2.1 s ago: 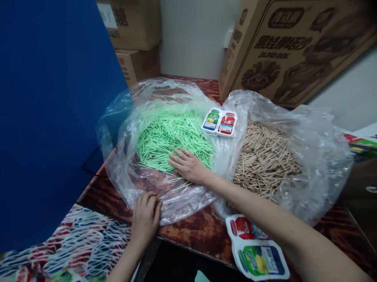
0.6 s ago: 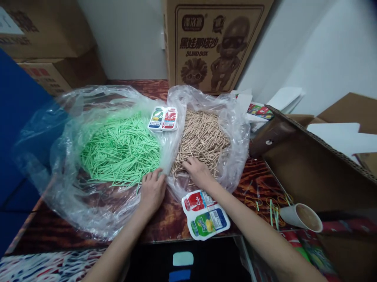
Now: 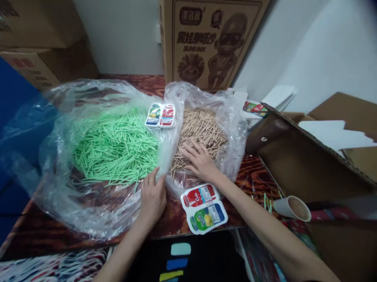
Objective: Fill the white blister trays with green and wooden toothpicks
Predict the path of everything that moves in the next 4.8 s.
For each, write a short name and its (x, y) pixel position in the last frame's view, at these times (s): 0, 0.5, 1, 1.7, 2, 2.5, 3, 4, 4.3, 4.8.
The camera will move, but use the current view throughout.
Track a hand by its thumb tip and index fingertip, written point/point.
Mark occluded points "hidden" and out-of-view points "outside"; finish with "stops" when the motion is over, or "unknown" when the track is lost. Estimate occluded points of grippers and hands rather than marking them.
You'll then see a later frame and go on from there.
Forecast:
stack of printed green and red pouches: (204, 208) (200, 207) (205, 210) (193, 219) (181, 218) (167, 242) (157, 232) (151, 223) (158, 226) (146, 226)
left hand: (162, 187)/(166, 179) (195, 204)/(185, 195) (197, 205)/(190, 197) (181, 218)/(190, 212) (173, 222)/(168, 193) (172, 229)/(175, 226) (123, 210)/(151, 194) (149, 221)/(147, 204) (157, 221)/(156, 209) (146, 223)/(143, 213)
right hand: (186, 166)/(182, 152) (208, 205)/(207, 208) (210, 206)/(212, 209) (202, 223)/(197, 189) (190, 215)/(185, 211) (174, 229)/(175, 235) (174, 226)/(174, 227) (195, 167)/(192, 168) (167, 217)/(163, 203) (207, 181)/(203, 184)

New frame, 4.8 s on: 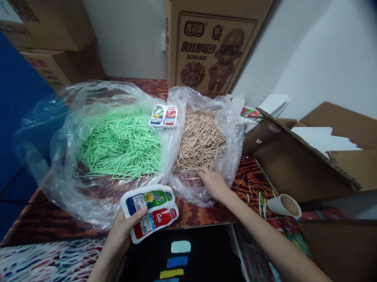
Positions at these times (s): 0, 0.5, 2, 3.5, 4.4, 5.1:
stack of printed green and red pouches: (150, 212) (186, 209) (182, 193) (163, 160) (158, 190) (166, 200)
left hand: (151, 208)/(148, 201) (182, 205)/(183, 192) (173, 187)/(175, 182) (143, 164)/(163, 158) (120, 176)/(136, 173) (153, 163)/(172, 167)
right hand: (207, 177)/(203, 179) (196, 161)/(192, 156) (184, 191)/(183, 186) (164, 179)/(169, 188) (163, 196)/(156, 191) (160, 186)/(165, 190)

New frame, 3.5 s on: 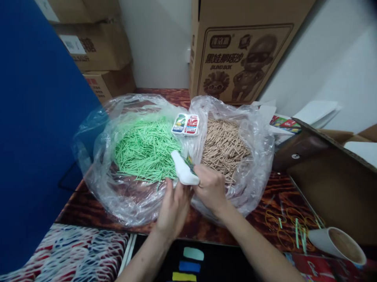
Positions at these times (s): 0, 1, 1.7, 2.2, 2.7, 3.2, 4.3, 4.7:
stack of printed green and red pouches: (185, 169) (178, 198) (186, 209) (167, 210) (171, 230) (188, 205) (197, 214) (184, 226)
left hand: (166, 170)/(184, 166) (146, 180)/(159, 178) (175, 171)/(192, 176) (167, 169)/(187, 164) (177, 170)/(194, 168) (172, 166)/(191, 160) (179, 177)/(200, 170) (178, 170)/(196, 167)
right hand: (185, 188)/(190, 198) (183, 205)/(177, 199) (181, 194)/(185, 198) (168, 210)/(175, 210) (177, 205)/(182, 206) (195, 198)/(197, 205) (206, 179)/(200, 189) (201, 179)/(195, 189)

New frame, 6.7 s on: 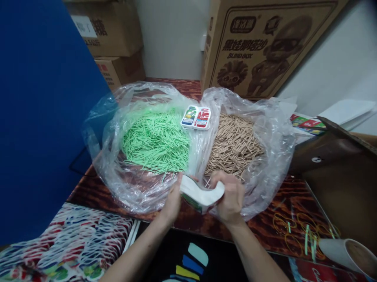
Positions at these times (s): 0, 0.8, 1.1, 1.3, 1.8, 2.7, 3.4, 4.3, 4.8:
stack of printed green and red pouches: (201, 195) (180, 209) (182, 205) (181, 203) (180, 196) (184, 199) (167, 203) stops
single printed green and red pouch: hidden hidden hidden hidden hidden hidden (183, 205) (176, 209) (172, 218)
left hand: (185, 174)/(193, 181) (175, 204)/(180, 191) (179, 197)/(183, 187) (180, 194)/(184, 185) (177, 189)/(178, 181) (175, 185)/(179, 177) (184, 207)/(182, 207) (166, 190)/(167, 201) (159, 198)/(159, 210)
right hand: (226, 178)/(213, 195) (189, 199)/(191, 184) (186, 194)/(187, 193) (186, 191)/(190, 192) (189, 192)/(192, 191) (192, 194)/(193, 196) (189, 195)/(194, 204) (184, 171)/(185, 181) (154, 153)/(154, 156)

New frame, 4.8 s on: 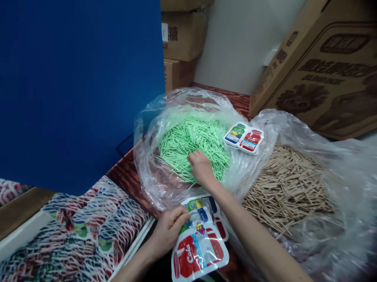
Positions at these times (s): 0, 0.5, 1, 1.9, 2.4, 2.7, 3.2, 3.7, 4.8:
single printed green and red pouch: (199, 242) (199, 240) (222, 235) (209, 228) (183, 190) (187, 193) (198, 200) (199, 200) (185, 205)
small bunch of green sticks: hidden hidden hidden (224, 177) (230, 212) (226, 214) (224, 219) stops
left hand: (188, 212)/(185, 225) (190, 210)/(188, 222) (218, 211)/(221, 211) (204, 204)/(209, 207) (177, 181)/(178, 185) (186, 186)/(181, 188) (190, 187)/(186, 188) (194, 187)/(193, 181) (179, 189)/(180, 188)
right hand: (190, 160)/(188, 163) (180, 160)/(180, 161) (184, 159)/(181, 158) (221, 172)/(218, 170) (224, 210)/(218, 211) (220, 212)/(215, 211) (218, 215)/(211, 213) stops

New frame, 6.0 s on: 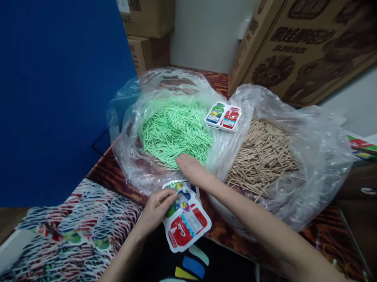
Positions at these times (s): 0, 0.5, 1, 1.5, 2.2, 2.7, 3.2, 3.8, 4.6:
single printed green and red pouch: (186, 220) (201, 209) (202, 202) (205, 207) (210, 212) (198, 195) (204, 185) (205, 189) (208, 191)
small bunch of green sticks: (208, 167) (211, 167) (193, 192) (195, 200) hidden hidden hidden hidden hidden
left hand: (177, 196)/(178, 201) (187, 190)/(189, 191) (188, 188)/(191, 188) (198, 204)/(194, 195) (210, 222)/(209, 206) (204, 192)/(199, 194) (211, 183)/(208, 182) (211, 187)/(205, 185) (215, 191)/(214, 191)
right hand: (181, 165)/(177, 166) (210, 159)/(210, 160) (208, 182)/(202, 170) (215, 194)/(210, 182) (218, 205)/(223, 217) (226, 181)/(222, 173) (227, 192)/(218, 186) (239, 186)/(228, 172) (233, 173)/(226, 174)

